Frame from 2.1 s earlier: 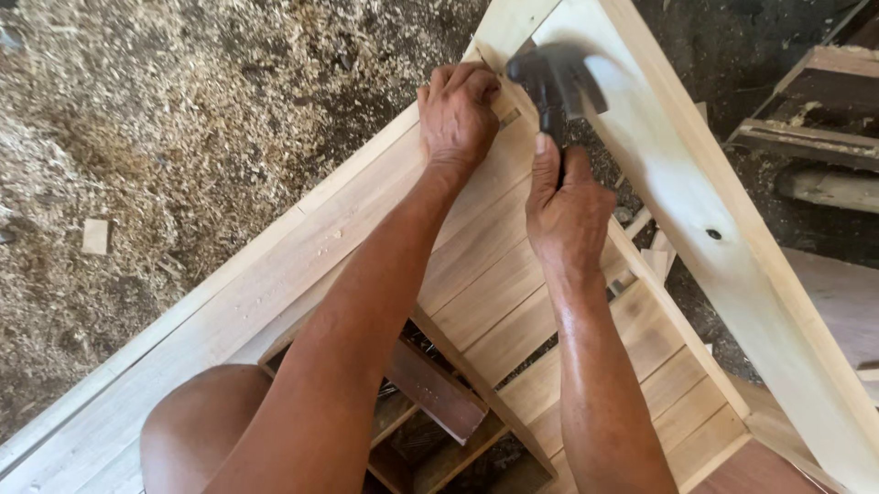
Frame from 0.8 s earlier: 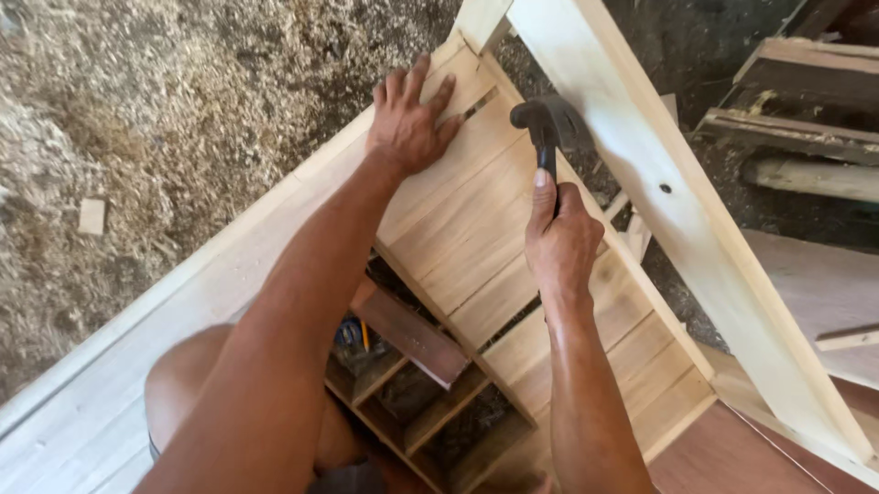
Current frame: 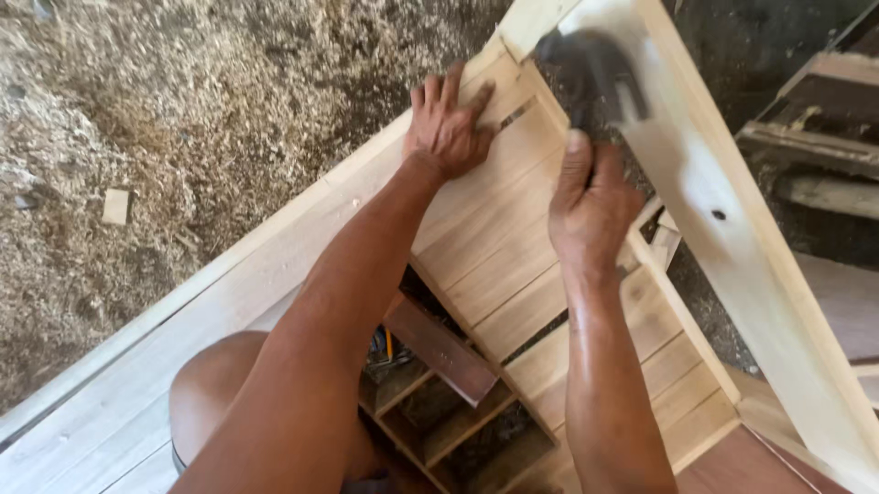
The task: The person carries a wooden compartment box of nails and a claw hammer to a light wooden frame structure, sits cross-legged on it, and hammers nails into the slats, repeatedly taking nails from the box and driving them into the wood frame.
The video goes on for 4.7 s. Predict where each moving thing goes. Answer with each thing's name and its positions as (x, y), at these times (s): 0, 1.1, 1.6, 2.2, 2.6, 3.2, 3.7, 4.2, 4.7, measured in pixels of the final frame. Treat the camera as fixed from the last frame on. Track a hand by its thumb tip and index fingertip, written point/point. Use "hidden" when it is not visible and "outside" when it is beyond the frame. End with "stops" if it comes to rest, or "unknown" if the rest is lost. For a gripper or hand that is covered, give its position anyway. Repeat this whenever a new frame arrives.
black claw hammer: (582, 107) (547, 91) (539, 103) (577, 246) (613, 345) (616, 379) (643, 423) (673, 432) (709, 436)
left hand: (490, 125)/(490, 80) (491, 130)/(484, 82) (489, 129)/(484, 83) (489, 118)/(485, 73) (537, 273)/(527, 270) (521, 359)/(518, 356) (552, 374)/(544, 369) (646, 369)/(651, 361) (692, 365)/(708, 370)
right hand: (576, 147)/(573, 164) (538, 124)/(548, 150) (534, 124)/(539, 154) (571, 251)/(581, 270) (604, 354)/(611, 373) (611, 392)/(608, 399) (635, 442)/(633, 440) (664, 445)/(656, 450) (707, 455)/(687, 461)

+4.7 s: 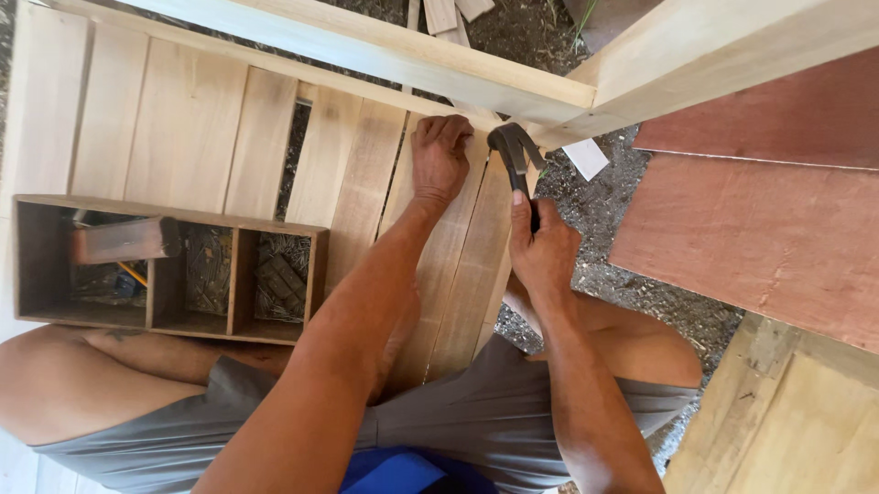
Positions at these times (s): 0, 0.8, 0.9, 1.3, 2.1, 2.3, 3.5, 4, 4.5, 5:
black claw hammer: (518, 178) (506, 182) (518, 178) (510, 177) (389, 123) (328, 127) (350, 166) (351, 168) (355, 165) (302, 200)
reddish-brown rectangular block: (125, 242) (125, 242) (125, 242) (125, 242) (125, 242) (125, 242) (125, 242) (125, 242) (117, 261) (119, 267)
left hand: (465, 127)/(475, 119) (468, 135)/(477, 116) (470, 132)/(476, 119) (472, 129)/(478, 115) (283, 189)/(283, 183) (290, 240)/(284, 233) (318, 251)/(316, 252) (195, 131)/(218, 122) (242, 259)/(245, 242) (317, 249)/(314, 253)
right hand: (517, 196)/(525, 216) (503, 192)/(511, 212) (513, 199)/(519, 200) (510, 193)/(518, 200) (392, 146)/(416, 166) (333, 148)/(367, 164) (351, 177)/(384, 190) (353, 181)/(383, 193) (355, 175)/(388, 188) (304, 212)/(339, 216)

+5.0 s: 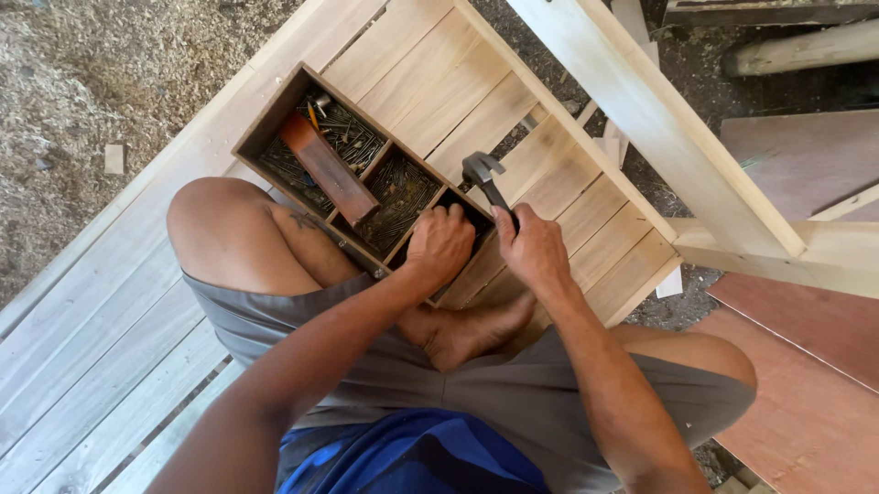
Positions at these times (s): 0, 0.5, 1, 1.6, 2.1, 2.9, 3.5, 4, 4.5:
black claw hammer: (496, 198) (498, 197) (523, 126) outside outside (537, 114) (532, 192) (523, 215) (639, 249)
left hand: (458, 236)/(450, 238) (458, 216)/(465, 212) outside (436, 6)/outside (437, 9)/(439, 4) (446, 6)/outside (464, 226)/(465, 224) (450, 228)/(461, 221) (589, 201)/(596, 194)
right hand: (496, 208)/(513, 225) (500, 208)/(514, 223) (521, 140)/(524, 174) (480, 16)/(493, 37) (478, 14)/(485, 13) (536, 136)/(550, 159) (533, 208)/(545, 217) (518, 230)/(535, 241) (627, 271)/(626, 280)

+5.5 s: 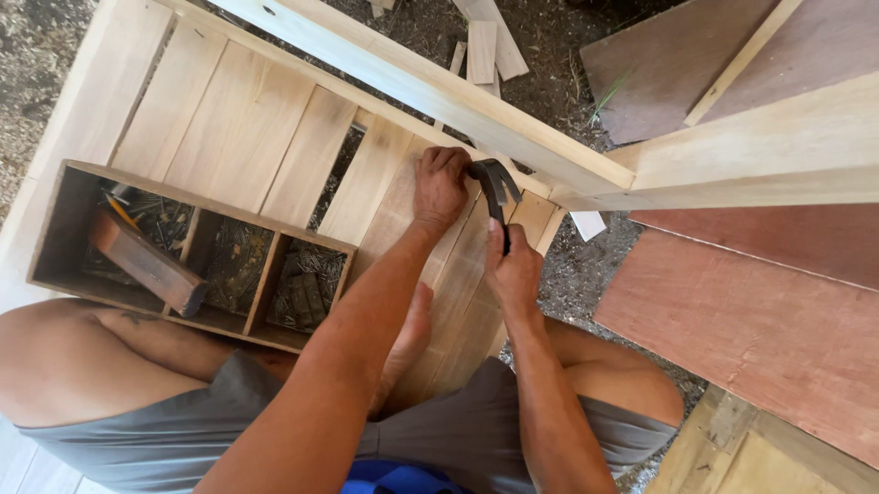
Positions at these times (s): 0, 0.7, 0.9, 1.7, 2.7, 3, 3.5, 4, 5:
black claw hammer: (496, 209) (499, 205) (496, 198) (385, 216) (486, 196) (468, 185) (468, 186) (468, 180) (383, 198)
left hand: (466, 165)/(474, 156) (465, 164)/(476, 156) (467, 159)/(478, 154) (336, 248)/(338, 247) (425, 141)/(430, 136) (430, 142)/(433, 138) (432, 145)/(435, 139) (428, 141)/(433, 134) (330, 249)/(331, 241)
right hand: (494, 220)/(500, 235) (493, 225)/(497, 238) (493, 217)/(499, 235) (384, 231)/(412, 237) (484, 217)/(497, 232) (465, 204)/(479, 216) (463, 204)/(475, 211) (465, 200)/(473, 213) (381, 214)/(406, 223)

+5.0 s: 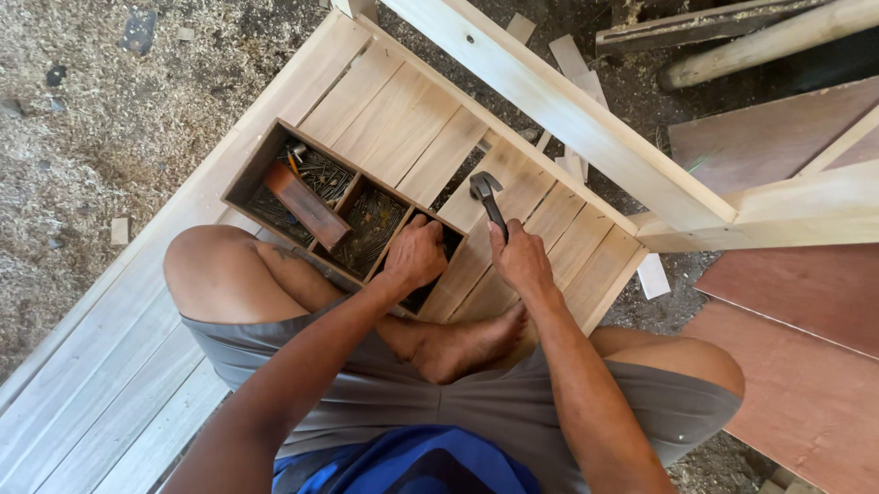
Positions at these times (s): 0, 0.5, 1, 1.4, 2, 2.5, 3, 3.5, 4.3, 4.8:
black claw hammer: (493, 210) (523, 211) (557, 188) (553, 183) (541, 185) (545, 190) (538, 175) (493, 209) (491, 208) (507, 201)
left hand: (435, 245)/(436, 239) (470, 201)/(474, 195) (508, 148)/(514, 141) (512, 158)/(517, 149) (512, 158)/(518, 148) (511, 155)/(518, 148) (491, 153)/(495, 144) (439, 256)/(437, 249) (421, 248)/(437, 242) (447, 163)/(450, 153)
right hand: (490, 222)/(505, 236) (525, 223)/(530, 246) (555, 205)/(558, 225) (550, 201)/(554, 219) (538, 204)/(544, 214) (539, 207)/(549, 197) (537, 196)/(543, 208) (493, 222)/(508, 237) (492, 221)/(505, 236) (502, 217)/(515, 229)

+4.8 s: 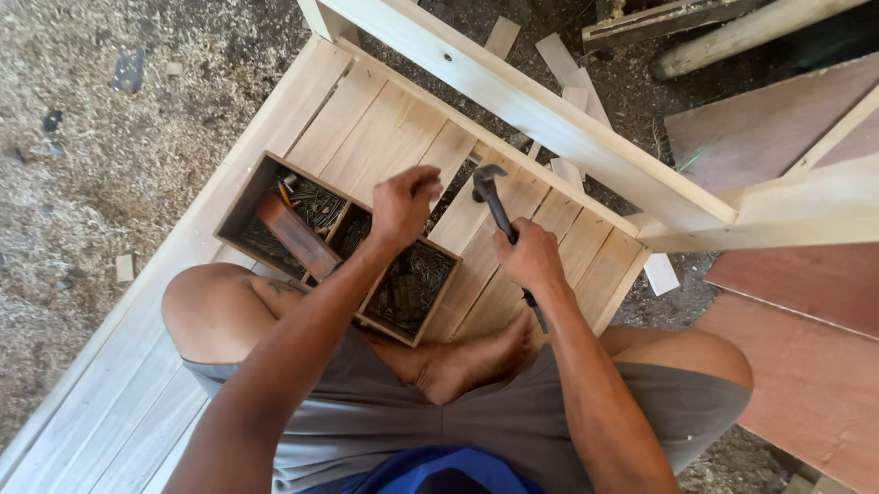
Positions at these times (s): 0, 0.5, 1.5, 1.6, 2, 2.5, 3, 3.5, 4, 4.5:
black claw hammer: (499, 213) (508, 186) (498, 158) (490, 169) (496, 166) (491, 178) (479, 206) (479, 210) (491, 218) (499, 223)
left hand: (434, 180)/(437, 169) (456, 135)/(459, 127) (461, 140)/(466, 136) (460, 141)/(465, 135) (460, 140)/(463, 134) (436, 155)/(436, 150) (436, 277)/(433, 278) (422, 247)/(435, 246) (396, 127)/(396, 121) (418, 110)/(419, 105)
right hand: (494, 229)/(508, 239) (506, 206)/(518, 216) (495, 177)/(503, 168) (486, 180)/(493, 187) (491, 179)/(498, 187) (489, 192)/(502, 206) (479, 226)/(498, 238) (480, 228)/(497, 242) (489, 232)/(507, 250) (495, 232)/(513, 257)

